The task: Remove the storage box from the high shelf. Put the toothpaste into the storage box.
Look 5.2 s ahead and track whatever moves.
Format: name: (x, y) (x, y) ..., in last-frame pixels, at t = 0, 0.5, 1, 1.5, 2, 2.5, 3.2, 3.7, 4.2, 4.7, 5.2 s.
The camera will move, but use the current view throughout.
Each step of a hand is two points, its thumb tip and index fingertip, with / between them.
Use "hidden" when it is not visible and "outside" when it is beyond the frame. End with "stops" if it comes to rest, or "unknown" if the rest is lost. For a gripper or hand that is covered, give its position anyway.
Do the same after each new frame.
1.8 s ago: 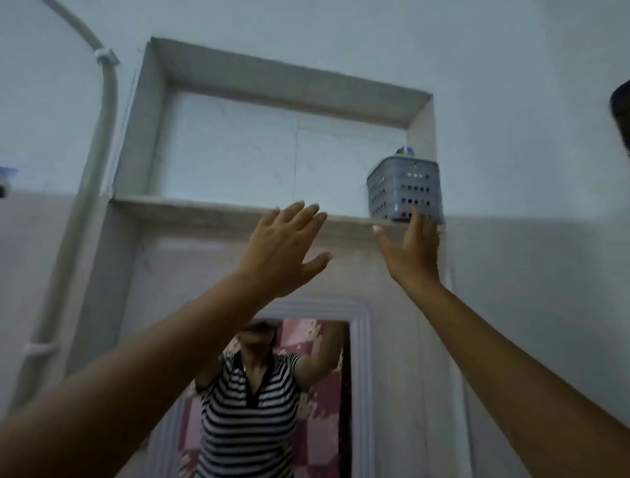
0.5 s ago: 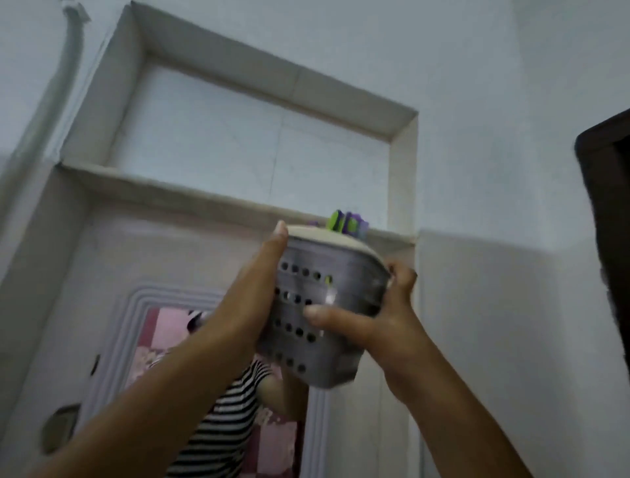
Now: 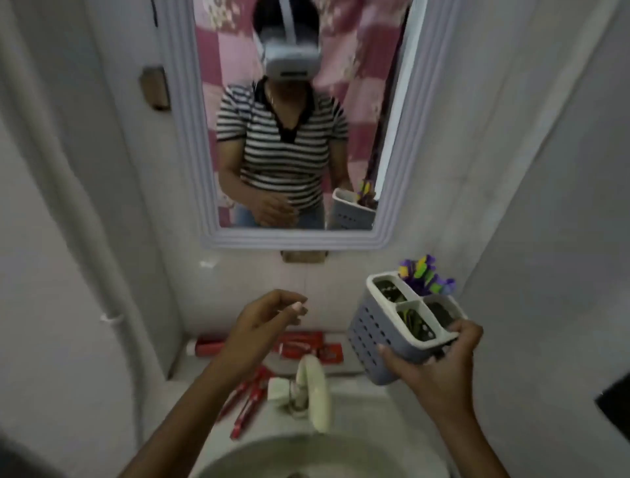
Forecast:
gray perforated storage box: (404, 325) outside outside outside outside outside outside outside outside outside outside
large red Colgate toothpaste tube: (313, 352) (313, 352) outside (331, 445) outside outside outside outside outside outside outside
small red toothpaste tube: (300, 338) (300, 338) hidden hidden hidden outside (358, 467) outside hidden hidden hidden
large red toothpaste tube with white cap: (211, 348) (211, 348) (211, 348) (211, 348) (211, 348) (211, 348) (211, 348) (211, 348) outside (259, 442) outside
left hand: (296, 310)/(305, 307) outside outside (312, 471)/(310, 466) outside outside outside outside outside (263, 452)/(258, 432) outside
right hand: (370, 359)/(437, 330) outside outside outside outside outside outside outside outside outside outside

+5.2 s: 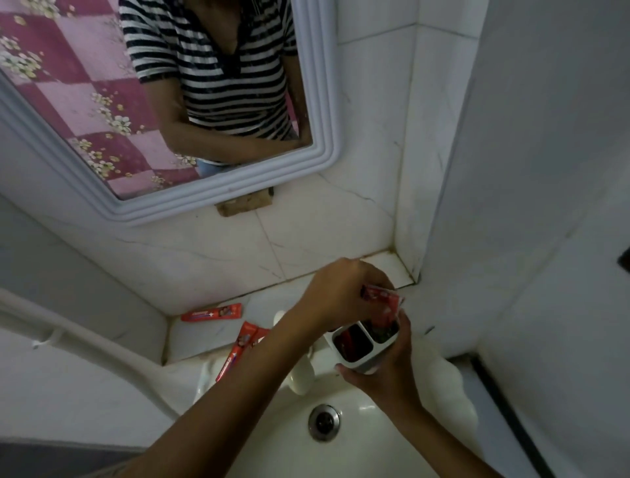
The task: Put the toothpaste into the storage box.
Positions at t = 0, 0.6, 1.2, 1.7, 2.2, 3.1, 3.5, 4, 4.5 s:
gray perforated storage box: (364, 341) (366, 332) (353, 332) (361, 334) (362, 328) (362, 331) (369, 323) (359, 326) (361, 334)
large red Colgate toothpaste tube: (327, 310) (339, 311) (327, 309) (330, 309) (333, 308) (337, 303) (339, 301) (329, 306) hidden
large red toothpaste tube with white cap: (381, 305) (391, 318) (376, 314) (386, 314) (388, 319) (383, 315) (398, 315) (383, 316) (381, 318)
small red toothpaste tube: (213, 313) (228, 311) (308, 244) (363, 290) (371, 277) (365, 276) (379, 275) (366, 278) (361, 281)
small red toothpaste tube: (235, 351) (235, 351) (235, 351) (235, 351) (236, 355) (336, 310) (354, 333) (341, 339) hidden
small red toothpaste tube: (260, 337) (260, 337) (260, 337) (260, 337) (260, 337) (260, 337) (260, 337) (228, 318) (323, 319)
left hand: (389, 306)/(393, 290) (215, 329)/(224, 309) (313, 252)/(306, 230) (377, 308)/(374, 282) (243, 346)/(239, 341) (351, 318)/(337, 297) (264, 313)/(257, 305) (246, 316)/(235, 309) (339, 329)/(335, 305)
right hand: (333, 375)/(385, 308) (345, 379)/(397, 311) (332, 372)/(384, 309) (333, 369)/(387, 306) (337, 370)/(391, 310) (330, 369)/(380, 306) (342, 366)/(396, 306) (333, 368)/(387, 307) (327, 370)/(380, 309)

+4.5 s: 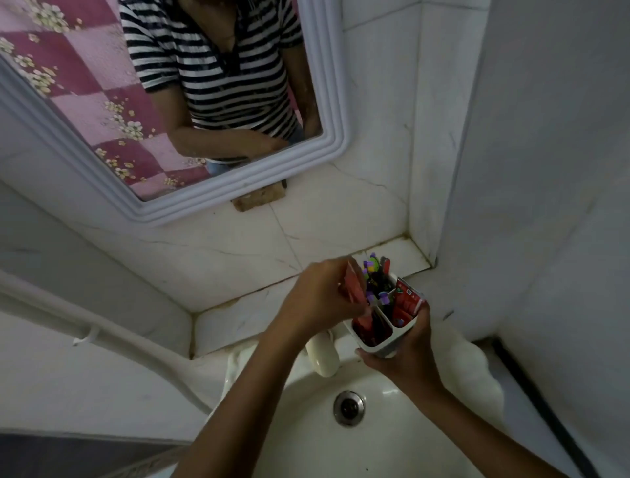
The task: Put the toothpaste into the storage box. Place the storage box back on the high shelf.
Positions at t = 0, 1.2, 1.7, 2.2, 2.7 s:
gray perforated storage box: (386, 319) (394, 315) (377, 281) outside hidden
large red Colgate toothpaste tube: hidden hidden (336, 237) outside hidden
large red toothpaste tube with white cap: (407, 302) (410, 295) (409, 242) outside hidden
small red toothpaste tube: (385, 266) (385, 265) (377, 211) hidden hidden
small red toothpaste tube: (358, 294) (383, 317) (387, 280) hidden hidden
left hand: (366, 312)/(361, 289) (368, 308)/(365, 304) (322, 254)/(318, 248) outside unknown
right hand: (354, 355)/(404, 294) (363, 353)/(408, 287) (352, 322)/(409, 231) outside unknown

